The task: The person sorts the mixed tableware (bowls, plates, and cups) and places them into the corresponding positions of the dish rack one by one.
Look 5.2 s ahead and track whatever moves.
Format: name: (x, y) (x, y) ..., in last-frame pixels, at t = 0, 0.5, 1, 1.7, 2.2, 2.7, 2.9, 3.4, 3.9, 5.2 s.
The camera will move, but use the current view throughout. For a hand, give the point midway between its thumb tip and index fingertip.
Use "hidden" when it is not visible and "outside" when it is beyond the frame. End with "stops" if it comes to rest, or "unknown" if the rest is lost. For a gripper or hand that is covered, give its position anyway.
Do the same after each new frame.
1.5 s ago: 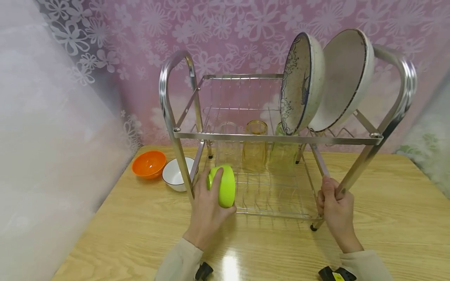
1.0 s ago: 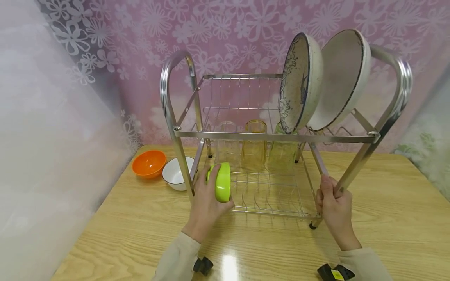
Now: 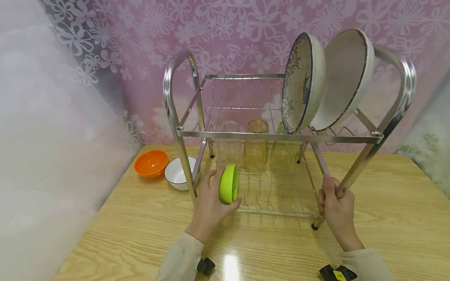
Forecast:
green plastic bowl: (229, 184) (228, 181) (227, 181) (218, 179) (216, 183) (213, 182) stops
left hand: (237, 182) (234, 183) (234, 180) (223, 181) (223, 187) (192, 186) (177, 176) (185, 175) (184, 171) (177, 171)

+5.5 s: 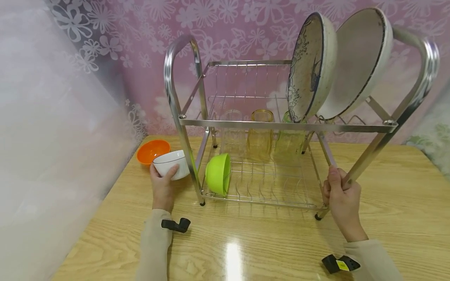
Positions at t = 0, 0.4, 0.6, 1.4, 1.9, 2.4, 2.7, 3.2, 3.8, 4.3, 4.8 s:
white ribbed bowl with dark rim: (172, 165) (168, 167) (164, 166) (170, 202) (218, 203) (244, 181) (250, 176) (248, 179) (245, 181) (248, 179) (249, 178)
left hand: (174, 160) (166, 159) (165, 157) (173, 194) (231, 199) (258, 184) (262, 178) (260, 180) (262, 177) stops

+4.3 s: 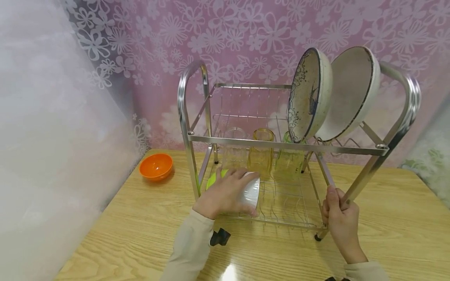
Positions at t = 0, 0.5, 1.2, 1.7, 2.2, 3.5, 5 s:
left hand: (263, 193) (265, 190) (259, 186) (237, 170) (206, 162) (174, 178) (157, 168)

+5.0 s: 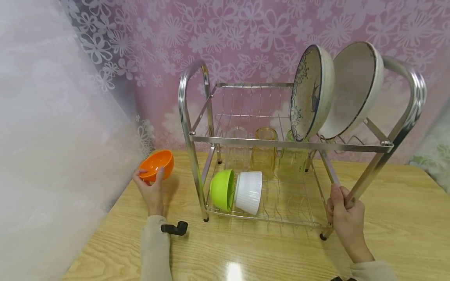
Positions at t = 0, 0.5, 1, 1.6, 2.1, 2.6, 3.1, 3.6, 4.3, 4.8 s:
orange plastic bowl: (156, 166) (146, 160) (143, 154) (175, 169) (225, 195) (293, 197) (292, 193) (280, 197) (268, 200) (265, 200)
left hand: (160, 169) (147, 160) (138, 150) (180, 168) (244, 200) (305, 202) (302, 197) (291, 199) (282, 202) (281, 195)

